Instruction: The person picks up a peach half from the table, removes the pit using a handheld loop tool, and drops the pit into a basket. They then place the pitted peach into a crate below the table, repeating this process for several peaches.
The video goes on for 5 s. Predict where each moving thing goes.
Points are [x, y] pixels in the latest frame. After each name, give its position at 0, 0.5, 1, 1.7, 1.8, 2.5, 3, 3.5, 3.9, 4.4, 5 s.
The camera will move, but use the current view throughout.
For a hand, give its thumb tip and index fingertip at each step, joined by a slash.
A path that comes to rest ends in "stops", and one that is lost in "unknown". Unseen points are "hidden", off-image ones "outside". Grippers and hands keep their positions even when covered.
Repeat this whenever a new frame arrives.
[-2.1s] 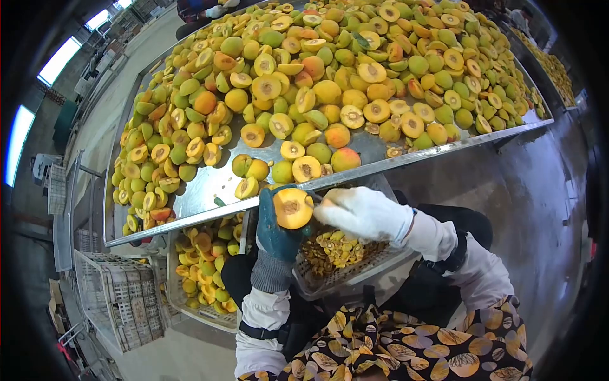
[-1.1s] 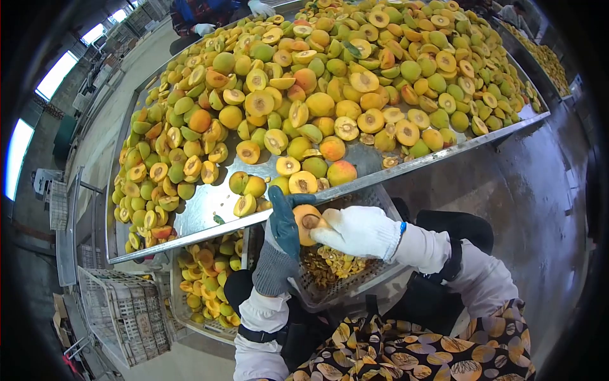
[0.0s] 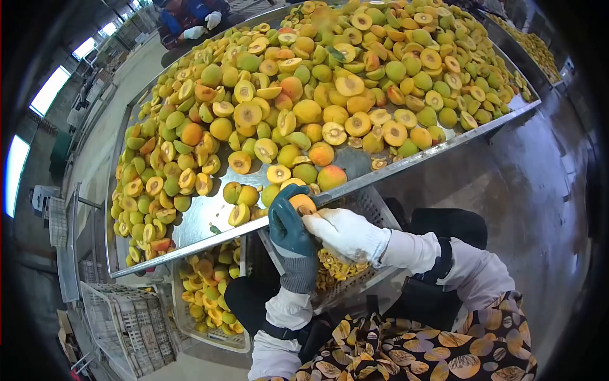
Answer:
loop pitting tool: [311, 215] [320, 228] [324, 222] [332, 242] [330, 245] [295, 194] [300, 203] [307, 212] [320, 230] [323, 228] [322, 218]
yellow peach half: [247, 114] [247, 114] [247, 114] [247, 114] [247, 114] [279, 188] [285, 199] [295, 201] [303, 203] [226, 249] hidden
left hand: [284, 203]/[294, 190] [281, 194]/[301, 187] [287, 185]/[314, 184] [206, 194]/[190, 188] [233, 139]/[209, 124] [278, 186]/[272, 166] [252, 192]/[280, 182] [267, 191]/[294, 186] [281, 195]/[304, 191] [190, 234]/[219, 222] [255, 169]/[243, 154]
right hand: [306, 224]/[320, 238] [317, 207]/[323, 242] [318, 202]/[332, 235] [329, 255]/[346, 245] [327, 259]/[344, 248] [292, 207]/[302, 203] [292, 216]/[312, 207] [300, 218]/[314, 244] [311, 209]/[318, 247] [321, 243]/[335, 236] [319, 232]/[332, 222]

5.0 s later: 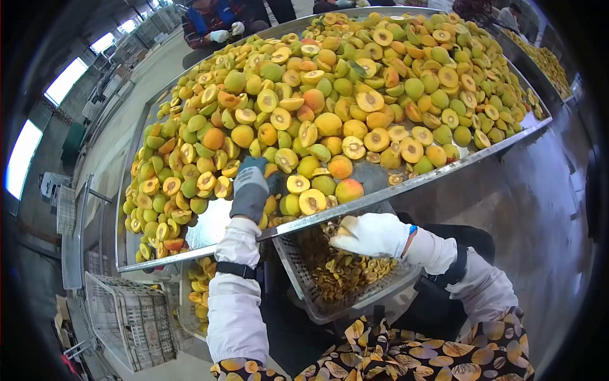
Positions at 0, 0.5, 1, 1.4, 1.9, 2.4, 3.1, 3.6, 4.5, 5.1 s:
loop pitting tool: [340, 230] [320, 218] [318, 220] [331, 241] [344, 248] [321, 252] [325, 232] [308, 213] [324, 226] [331, 247]
orange peach half: [269, 170] [304, 207] [306, 217] [310, 214] [325, 218] [300, 240] hidden hidden hidden hidden
green-yellow peach half: [251, 199] [251, 199] [251, 199] [251, 199] [251, 199] [251, 199] [247, 190] [291, 207] [312, 213] [313, 216]
left hand: [275, 178]/[264, 161] [303, 198]/[302, 183] [291, 206]/[301, 195] [287, 210]/[307, 196] [309, 210]/[326, 203] [277, 216]/[305, 219] [237, 182]/[250, 179] [296, 199]/[290, 186] [294, 204]/[314, 199] [294, 213]/[316, 201]
right hand: [336, 242]/[348, 233] [318, 236]/[323, 231] [313, 232]/[331, 223] [320, 223]/[327, 254] [327, 229]/[336, 261] [316, 268]/[331, 247] [320, 247]/[333, 247] [304, 226]/[318, 221] [314, 228]/[325, 251] [317, 224]/[325, 256]

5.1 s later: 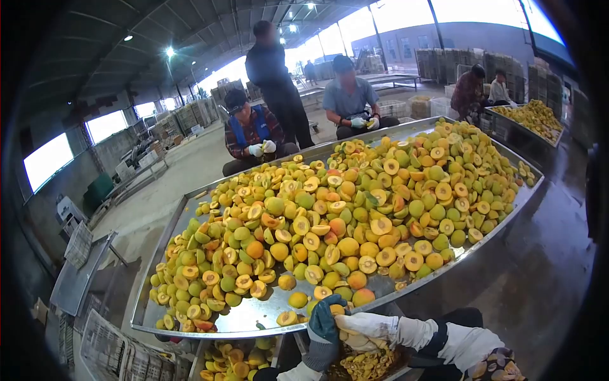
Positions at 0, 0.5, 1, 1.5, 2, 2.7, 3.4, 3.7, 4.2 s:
loop pitting tool: [348, 331] [353, 325] [341, 331] [351, 344] [341, 324] [338, 319] [336, 318] [332, 321] [340, 316]
green-yellow peach half: [336, 311] [343, 308] [335, 327] hidden hidden hidden hidden hidden hidden
yellow peach half: [287, 318] [287, 318] [287, 318] [287, 318] [299, 305] [325, 317] [329, 314] [330, 314] [337, 310]
left hand: [324, 306]/[339, 301] [331, 299]/[349, 302] [331, 313]/[341, 323] [262, 322]/[248, 321] [299, 304]/[292, 302] [325, 312]/[316, 301] [307, 309]/[328, 303] [311, 313]/[326, 304] [324, 309]/[332, 298]
right hand: [339, 315]/[344, 337] [345, 311]/[350, 334] [338, 343]/[350, 331] [348, 351]/[361, 340] [335, 313]/[332, 337] [334, 328]/[347, 324] [332, 323]/[337, 336] [334, 324]/[340, 344] [344, 314]/[350, 341]

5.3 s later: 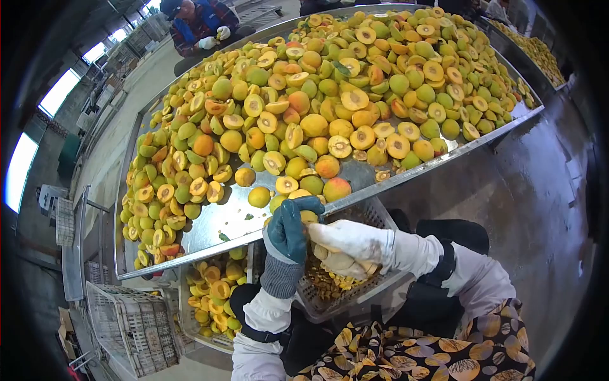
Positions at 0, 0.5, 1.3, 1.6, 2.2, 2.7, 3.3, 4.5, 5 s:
loop pitting tool: [326, 247] [315, 251] [332, 254] [319, 239] [312, 231] [306, 228] [323, 248] [328, 259] [289, 251]
yellow peach half: [259, 197] [259, 197] [260, 194] [258, 207] [285, 223] [295, 224] [301, 219] hidden hidden
yellow-orange peach half: [215, 191] [215, 191] [215, 191] [215, 191] [215, 191] [215, 191] [215, 191] hidden [278, 244]
left hand: [288, 204]/[314, 207] [274, 208]/[309, 211] [267, 204]/[264, 184] [276, 214]/[261, 189] [287, 215]/[278, 202] [266, 216]/[289, 201] [271, 213]/[305, 204] [230, 182]/[219, 192] [281, 235]/[282, 224]
right hand: [313, 225]/[323, 258] [303, 239]/[319, 265] [332, 267]/[350, 253] [311, 231]/[324, 262] [307, 242]/[324, 241] [301, 238]/[319, 235] [310, 225]/[320, 262] [325, 271]/[345, 260] [291, 256]/[306, 272]

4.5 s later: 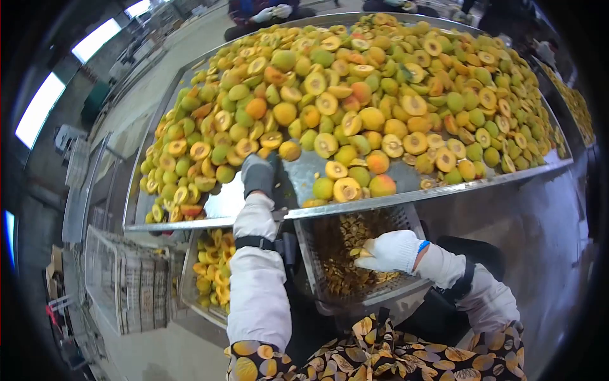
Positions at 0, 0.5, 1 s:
loop pitting tool: [363, 252] [339, 236] [346, 228]
left hand: [274, 154]/[258, 162] [329, 219]/[330, 208] [305, 206]/[336, 207]
right hand: [359, 264]/[378, 257] [342, 241]/[349, 261] [340, 240]/[360, 233]

